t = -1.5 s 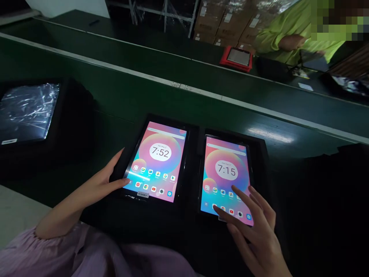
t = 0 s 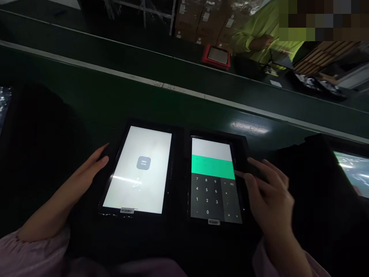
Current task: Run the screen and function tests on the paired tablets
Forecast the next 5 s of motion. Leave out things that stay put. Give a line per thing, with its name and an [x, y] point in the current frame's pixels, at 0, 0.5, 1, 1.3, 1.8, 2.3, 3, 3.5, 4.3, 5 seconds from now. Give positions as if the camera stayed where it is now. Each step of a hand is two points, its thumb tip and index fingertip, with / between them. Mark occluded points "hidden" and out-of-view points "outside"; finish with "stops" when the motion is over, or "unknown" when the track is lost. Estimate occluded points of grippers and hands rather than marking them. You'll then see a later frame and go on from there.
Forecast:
left hand: [108, 154]/[108, 144] [106, 138]/[111, 140] [106, 139]/[111, 142] [105, 142]/[111, 142] [103, 144]/[111, 142] [105, 144]/[113, 142] [114, 135]/[122, 134] [120, 158]/[118, 134] [125, 164]/[117, 133] [122, 156]/[117, 134]
right hand: [247, 177]/[234, 175] [236, 171]/[228, 168] [224, 180]/[214, 180] [210, 184]/[200, 178] [238, 172]/[231, 170] [228, 173]/[222, 168] [157, 164]/[152, 161] [164, 164]/[157, 163] [168, 161]/[163, 164] [165, 160]/[158, 157]

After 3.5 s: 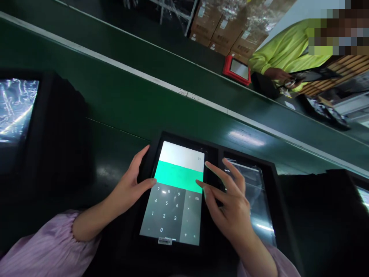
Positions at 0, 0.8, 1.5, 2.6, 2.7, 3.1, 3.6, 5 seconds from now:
left hand: [155, 176]/[149, 145] [159, 182]/[150, 145] [158, 174]/[146, 144] [165, 152]/[152, 128] [163, 148]/[152, 129] [162, 146]/[154, 130] [156, 157]/[151, 132] [166, 149]/[158, 122]
right hand: [205, 188]/[195, 185] [212, 187]/[201, 187] [208, 185]/[197, 178] [275, 187]/[258, 178] [273, 186]/[256, 179] [255, 197]/[234, 196] [264, 196]/[243, 196] [258, 190]/[241, 188]

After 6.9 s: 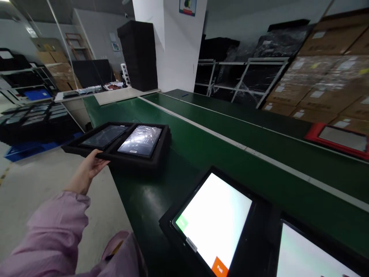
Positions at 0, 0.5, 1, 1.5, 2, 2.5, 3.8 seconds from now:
black foam tray: [118, 142] [148, 149] [254, 245] [260, 241] [273, 241] stops
black tablet with film: [104, 136] [124, 130] [205, 193] [210, 196] [206, 197] [206, 197] [206, 150]
black tablet with film: [140, 141] [176, 154] outside outside outside stops
left hand: [105, 148]/[107, 152] [122, 167]/[121, 161] unknown

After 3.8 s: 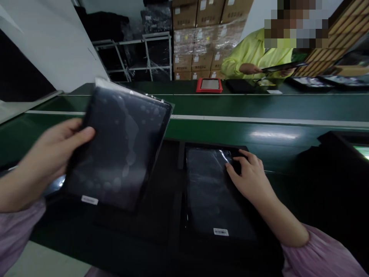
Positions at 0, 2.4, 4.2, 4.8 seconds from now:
black tablet with film: [118, 148] [154, 184] stops
left hand: [105, 140]/[103, 139] [122, 172]/[125, 170] [132, 190]/[123, 169] [147, 198]/[129, 166]
right hand: [227, 162]/[230, 159] [268, 189]/[273, 185] [263, 225]/[245, 217] [264, 233]/[248, 216]

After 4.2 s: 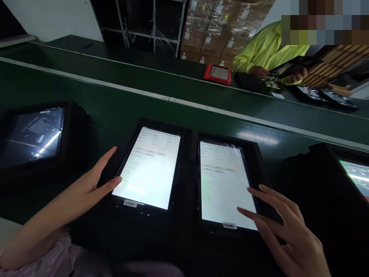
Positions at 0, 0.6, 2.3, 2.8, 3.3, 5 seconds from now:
left hand: [121, 173]/[111, 147] [137, 183]/[119, 145] [118, 176]/[114, 152] [120, 187]/[114, 153] [122, 187]/[113, 152] unknown
right hand: [254, 220]/[237, 211] [253, 227]/[239, 210] [228, 226]/[213, 216] unknown

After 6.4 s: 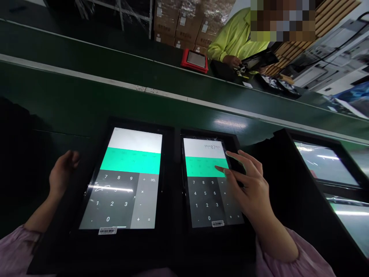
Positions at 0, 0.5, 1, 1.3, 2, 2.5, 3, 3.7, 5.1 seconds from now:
right hand: [228, 170]/[218, 169] [158, 172]/[151, 171] [152, 172]/[144, 172] [153, 173]/[144, 175] [159, 168]/[151, 172] [154, 171]/[145, 170] [203, 155]/[195, 158] [215, 156]/[203, 154] [205, 168]/[199, 168]

